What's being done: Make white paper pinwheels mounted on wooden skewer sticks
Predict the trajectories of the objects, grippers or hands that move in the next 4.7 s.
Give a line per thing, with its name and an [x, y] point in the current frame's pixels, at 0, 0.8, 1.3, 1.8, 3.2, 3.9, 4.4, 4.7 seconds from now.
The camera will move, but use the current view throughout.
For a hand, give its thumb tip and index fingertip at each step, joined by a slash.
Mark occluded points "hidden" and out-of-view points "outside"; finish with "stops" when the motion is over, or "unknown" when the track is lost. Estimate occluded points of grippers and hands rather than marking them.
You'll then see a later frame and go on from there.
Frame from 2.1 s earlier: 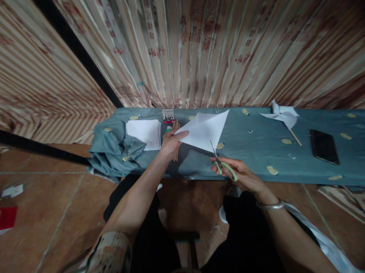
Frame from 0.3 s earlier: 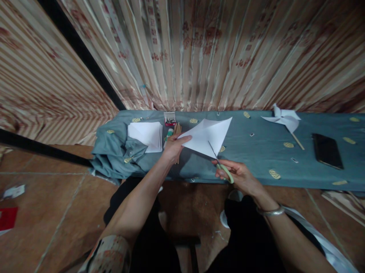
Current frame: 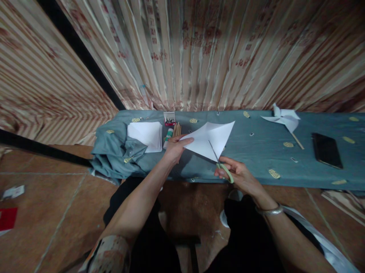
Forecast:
white square paper sheet: [209, 140] [209, 140] [211, 141] [211, 142] [197, 132] [207, 161] [217, 139] [202, 139]
green-handled scissors: [220, 164] [220, 163] [221, 163] [220, 163] [222, 176] [233, 152] [236, 143] [221, 144]
left hand: [196, 139]/[193, 136] [196, 140]/[193, 137] [198, 142]/[195, 138] [197, 141]/[194, 138] [186, 136]/[183, 133] [197, 154]/[195, 151] [197, 145]/[198, 139] [211, 156]/[205, 146]
right hand: [217, 171]/[213, 162] [217, 169]/[213, 165] [216, 169]/[211, 164] [215, 168]/[215, 170] [222, 186]/[216, 181] [225, 155]/[229, 143] [224, 148]/[229, 143] [210, 150]/[215, 144]

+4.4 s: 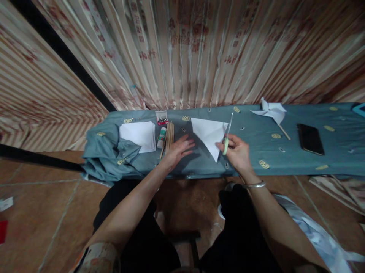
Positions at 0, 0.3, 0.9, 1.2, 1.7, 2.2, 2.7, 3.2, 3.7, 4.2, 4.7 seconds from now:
white square paper sheet: [209, 135] [194, 136] [181, 129] [178, 128] [183, 130] [185, 131] [182, 131] [182, 130] [179, 129] [182, 132] [184, 133]
green-handled scissors: [227, 138] [212, 140] [203, 155] [195, 167] [195, 164] [195, 163] [194, 164] [194, 163] [195, 163] stops
left hand: [189, 142]/[191, 136] [203, 152]/[198, 142] [182, 137]/[176, 133] [179, 135]/[174, 130] [183, 138]/[179, 132] [184, 139]/[180, 133] [183, 139]/[179, 133] [182, 138]/[178, 133] [181, 141]/[176, 132] [183, 142]/[180, 138] [184, 144]/[180, 138]
right hand: [215, 144]/[221, 138] [203, 146]/[207, 140] [196, 158]/[195, 157] [191, 172]/[189, 173] [190, 169]/[189, 171] [190, 169]/[189, 170] [190, 170]/[189, 171] [190, 170]/[190, 170] [191, 169]/[191, 169] [190, 168]/[191, 168] [190, 168]/[190, 166]

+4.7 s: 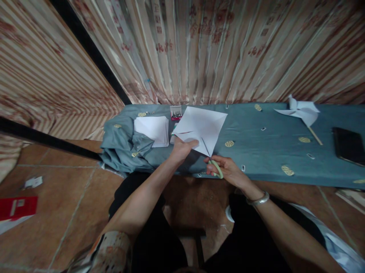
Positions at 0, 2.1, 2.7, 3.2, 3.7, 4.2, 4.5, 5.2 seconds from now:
white square paper sheet: [200, 129] [203, 133] [199, 129] [200, 134] [219, 146] [224, 151] [227, 146] [226, 142]
green-handled scissors: [211, 159] [211, 158] [212, 164] [251, 145] [250, 141] [254, 139] [259, 138] [259, 137]
left hand: [200, 141]/[195, 135] [201, 145]/[197, 140] [197, 140]/[193, 134] [201, 147]/[199, 139] [210, 154]/[210, 149] [213, 154]/[211, 147] [214, 153]/[210, 145] [213, 146]/[208, 137]
right hand: [206, 166]/[204, 164] [203, 167]/[204, 166] [207, 170]/[205, 170] [250, 144]/[238, 145] [244, 143]/[237, 142] [237, 144]/[242, 143] [241, 142]/[245, 139] [242, 140]/[245, 139]

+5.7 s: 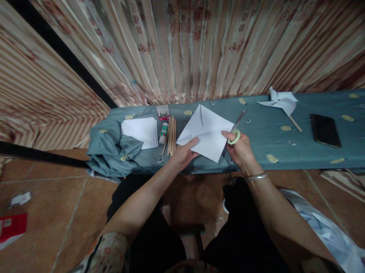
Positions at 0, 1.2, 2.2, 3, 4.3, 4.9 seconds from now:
white square paper sheet: [205, 133] [187, 124] [186, 125] [189, 128] [192, 131] [193, 130]
green-handled scissors: [235, 130] [204, 157] stops
left hand: [201, 139]/[199, 137] [178, 127]/[177, 123] [176, 127]/[176, 122] [179, 129]/[179, 125] [183, 133]/[184, 129] [183, 133]/[184, 130]
right hand: [220, 133]/[226, 132] [199, 162]/[194, 162] [197, 164]/[195, 162] [197, 164]/[195, 162] stops

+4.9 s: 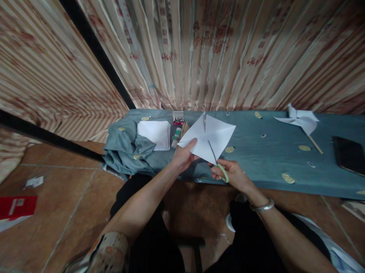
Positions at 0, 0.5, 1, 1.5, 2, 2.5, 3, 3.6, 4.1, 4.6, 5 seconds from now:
white square paper sheet: [208, 137] [207, 137] [207, 138] [199, 131] [215, 155] [224, 142] [208, 139] [190, 127] [195, 125] [201, 129] [201, 130]
green-handled scissors: [217, 164] [217, 163] [217, 165] [240, 166] [250, 153] [250, 149] [231, 146] [217, 164] [212, 170] [213, 167] [214, 167]
left hand: [197, 140]/[199, 136] [198, 139]/[198, 135] [197, 138]/[197, 135] [191, 135]/[190, 131] [207, 151]/[206, 145] [202, 136]/[209, 140] [213, 148]/[207, 138] [197, 137]/[193, 133] [198, 136]/[195, 133] [202, 140]/[200, 137] [203, 140]/[200, 137]
right hand: [209, 170]/[209, 170] [209, 170]/[209, 170] [209, 171]/[210, 171] [234, 172]/[228, 170] [236, 162]/[238, 151] [233, 154]/[237, 148] [216, 149]/[222, 146] [209, 166]/[207, 165] [203, 173]/[203, 176] [206, 168]/[205, 174] [207, 169]/[205, 173]

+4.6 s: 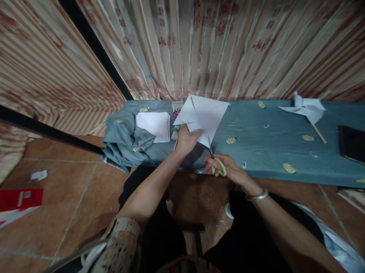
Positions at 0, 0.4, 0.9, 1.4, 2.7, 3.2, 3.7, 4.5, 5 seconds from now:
white square paper sheet: [201, 119] [201, 120] [202, 120] [202, 119] [204, 121] [207, 124] [208, 125] [211, 127] [211, 128]
left hand: [202, 131]/[200, 128] [203, 131]/[200, 128] [202, 132]/[199, 127] [202, 131]/[200, 127] [203, 132]/[200, 126] [205, 134]/[201, 129] [206, 136]/[201, 128] [207, 138]/[203, 131] [207, 139]/[204, 132]

